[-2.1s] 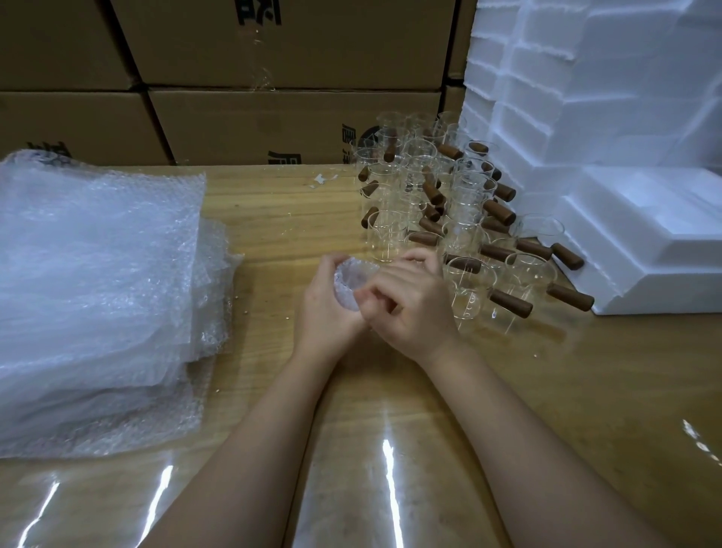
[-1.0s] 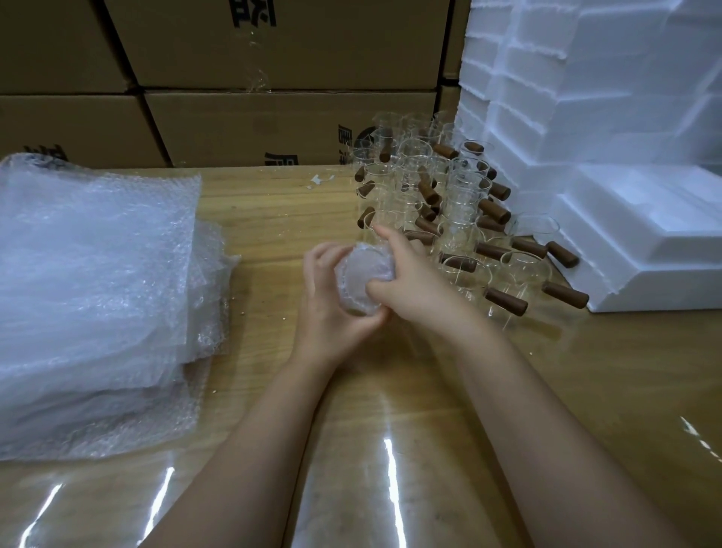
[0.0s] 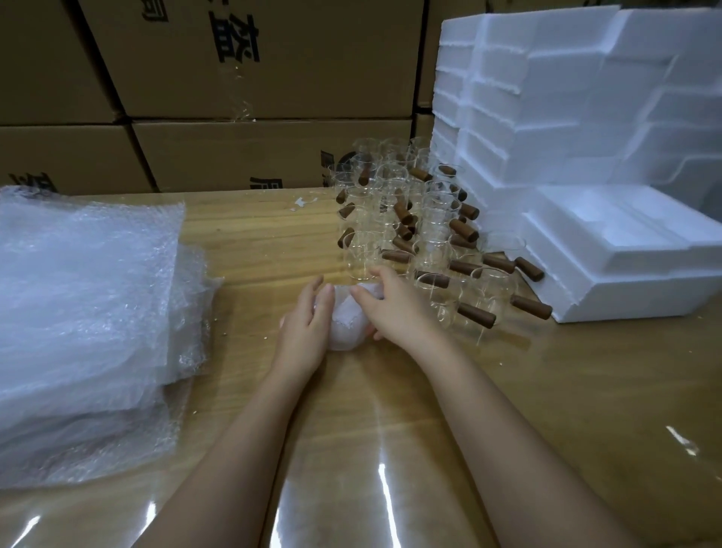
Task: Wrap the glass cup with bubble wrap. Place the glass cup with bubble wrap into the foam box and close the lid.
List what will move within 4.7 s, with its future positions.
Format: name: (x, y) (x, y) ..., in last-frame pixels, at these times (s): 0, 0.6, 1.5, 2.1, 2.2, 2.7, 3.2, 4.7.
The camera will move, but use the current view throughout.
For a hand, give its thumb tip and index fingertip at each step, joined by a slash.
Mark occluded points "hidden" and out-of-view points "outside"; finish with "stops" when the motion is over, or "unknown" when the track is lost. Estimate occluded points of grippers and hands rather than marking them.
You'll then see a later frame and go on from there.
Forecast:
bubble-wrapped glass cup: (349, 316) (348, 316) (334, 295) (295, 285) (297, 295) (310, 312) (315, 320) (316, 324)
white foam box base: (591, 228) (591, 228) (454, 226) (338, 337) (339, 341) (341, 343) (350, 340) (330, 349)
left hand: (328, 288)/(325, 275) (329, 326)/(305, 294) (365, 315)/(312, 254) (318, 296)/(270, 250) (319, 304)/(277, 265) (324, 321)/(296, 278) (329, 329)/(304, 279) (310, 325)/(301, 293)
right hand: (350, 283)/(366, 267) (582, 234)/(603, 208) (477, 278)/(477, 262) (388, 357)/(379, 344) (388, 359)/(379, 347) (391, 356)/(385, 348) (402, 353)/(394, 346) (367, 315)/(353, 288)

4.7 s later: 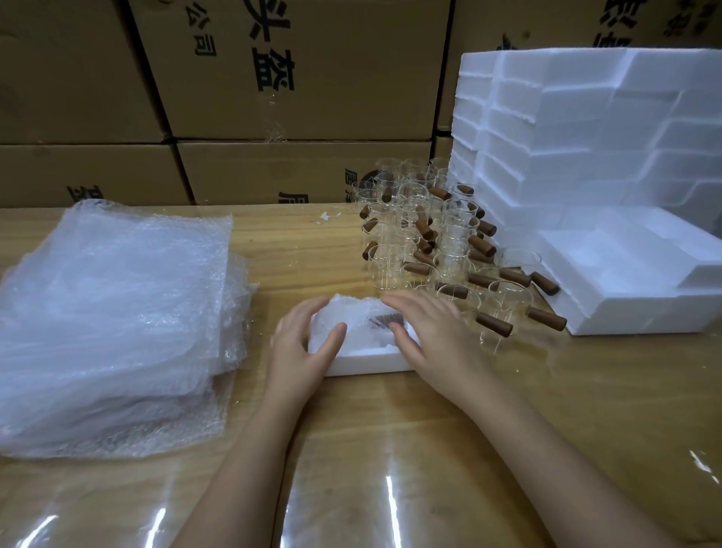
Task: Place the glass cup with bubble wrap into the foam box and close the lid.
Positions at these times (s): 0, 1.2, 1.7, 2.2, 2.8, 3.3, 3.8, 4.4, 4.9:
white foam box base: (367, 346) (387, 348) stops
white foam box lid: (602, 272) (602, 272) (603, 273) (584, 205) (385, 270) (374, 294) (375, 302) (376, 310) (375, 312)
left hand: (344, 327)/(335, 298) (362, 339)/(344, 339) (363, 339)/(346, 341) (337, 317)/(331, 301) (286, 300)/(310, 293) (298, 298)/(303, 302) (298, 314)/(301, 298) (307, 317)/(310, 286) (308, 318)/(315, 290)
right hand: (394, 320)/(381, 295) (502, 290)/(464, 278) (627, 326)/(618, 291) (605, 258)/(635, 234) (453, 267)/(448, 269) (441, 273)/(440, 277) (440, 289)/(439, 272) (430, 313)/(433, 301) (431, 312)/(430, 301)

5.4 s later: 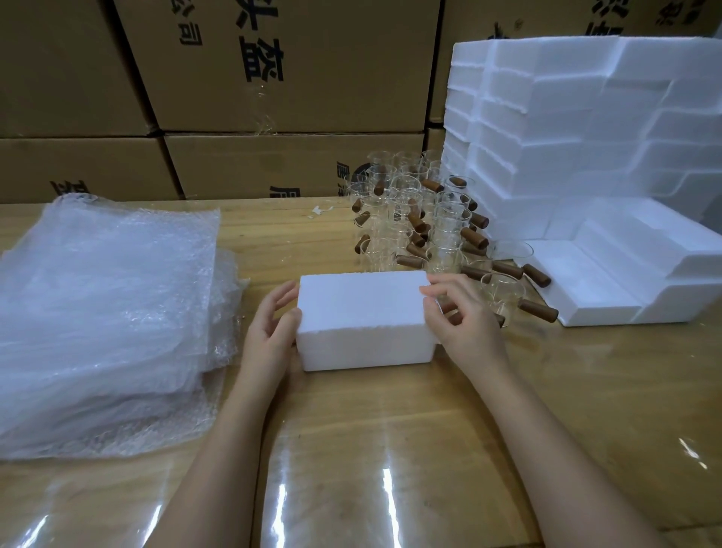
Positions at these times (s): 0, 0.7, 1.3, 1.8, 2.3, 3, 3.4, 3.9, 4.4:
white foam box base: (367, 355) (368, 348) (359, 300) (331, 317) (304, 303) (300, 263) (302, 265) (319, 248) (324, 242)
white foam box lid: (365, 306) (368, 301) (347, 260) (360, 255) (313, 240) (292, 219) (295, 219) (312, 206) (319, 200)
left hand: (301, 313)/(301, 281) (318, 297)/(325, 298) (286, 284)/(280, 257) (353, 294)/(274, 269) (288, 265)/(283, 273) (284, 227)/(274, 256) (280, 266)/(275, 222) (295, 245)/(292, 208) (307, 241)/(287, 203)
right hand: (426, 302)/(419, 295) (430, 303)/(426, 297) (390, 298)/(439, 254) (358, 305)/(388, 272) (335, 274)/(342, 261) (317, 338)/(314, 325) (320, 334)/(314, 324) (320, 336)/(312, 333) (320, 338)/(309, 333)

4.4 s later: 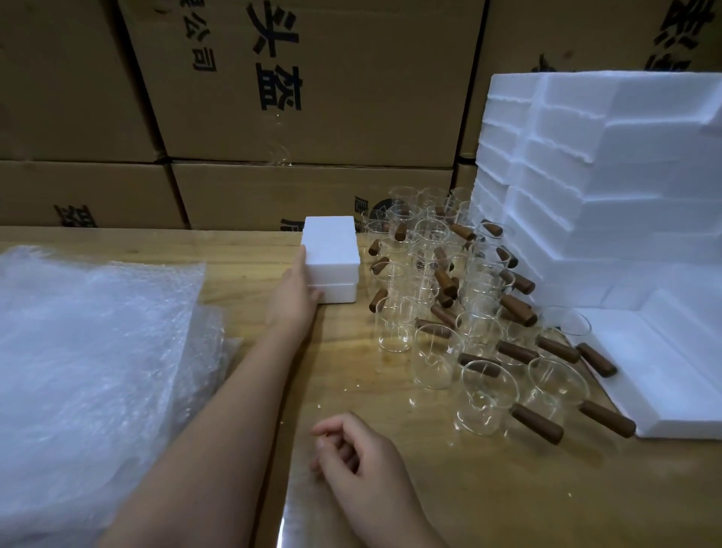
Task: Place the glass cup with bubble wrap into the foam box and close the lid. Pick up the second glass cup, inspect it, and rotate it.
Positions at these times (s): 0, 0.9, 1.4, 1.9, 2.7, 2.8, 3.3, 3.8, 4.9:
glass cup with wooden handle: (486, 398) (486, 398) (486, 398) (485, 399) (407, 398) (401, 398) (386, 386) (381, 381) (376, 389)
left hand: (315, 290)/(295, 245) (362, 398)/(388, 410) (353, 414)/(361, 417) (349, 405)/(356, 415) (371, 411)/(371, 395) (378, 422)/(374, 392) (373, 414)/(362, 386) (366, 413)/(356, 384) (380, 417)/(369, 378)
right hand: (317, 445)/(303, 441) (363, 409)/(351, 416) (476, 412)/(470, 404) (506, 413)/(531, 405) (447, 411)/(446, 399) (440, 408)/(440, 398) (417, 395)/(417, 384) (402, 399)/(387, 382) (400, 406)/(402, 383)

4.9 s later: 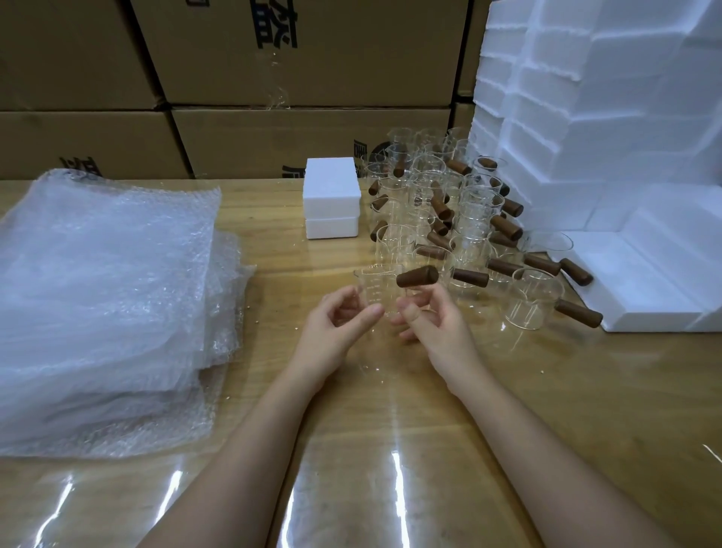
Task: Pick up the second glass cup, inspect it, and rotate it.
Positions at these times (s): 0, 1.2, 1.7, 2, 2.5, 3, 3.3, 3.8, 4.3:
glass cup with wooden handle: (378, 294) (382, 288) (364, 294) (348, 281) (372, 284) (379, 290) (388, 296) (390, 300) (362, 295)
left hand: (382, 310)/(371, 287) (362, 297)/(355, 301) (396, 321)/(364, 277) (367, 301)/(348, 266) (363, 286)/(376, 286) (367, 296)/(380, 285) (372, 299)/(384, 284) (370, 299)/(383, 282) (333, 279)/(355, 285)
right hand: (398, 299)/(400, 286) (400, 293)/(389, 292) (391, 311)/(393, 296) (410, 294)/(406, 280) (429, 279)/(419, 263) (414, 293)/(412, 287) (421, 283)/(418, 297) (426, 281)/(409, 308) (394, 302)/(388, 295)

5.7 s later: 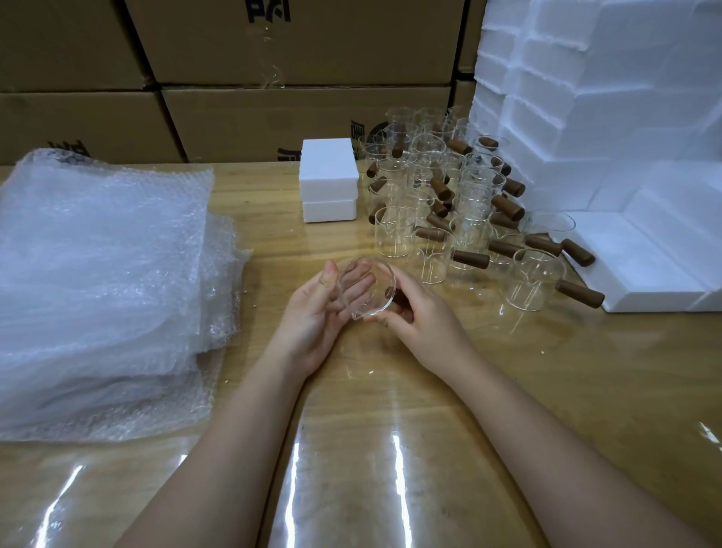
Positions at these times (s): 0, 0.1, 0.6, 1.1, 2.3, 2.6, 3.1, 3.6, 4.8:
glass cup with wooden handle: (367, 287) (367, 285) (351, 283) (345, 278) (367, 290) (354, 286) (342, 279) (360, 298) (373, 293)
left hand: (335, 256)/(358, 261) (332, 260)/(350, 252) (322, 257)/(357, 270) (310, 256)/(344, 268) (342, 263)/(367, 274) (326, 257)/(355, 273) (308, 256)/(346, 266) (347, 264)/(374, 266) (374, 278)/(377, 272)
right hand: (365, 312)/(374, 259) (365, 310)/(379, 261) (381, 293)/(376, 256) (373, 302)/(365, 263) (359, 311)/(370, 247) (367, 302)/(371, 250) (370, 304)/(357, 263) (368, 305)/(358, 256) (399, 275)/(391, 256)

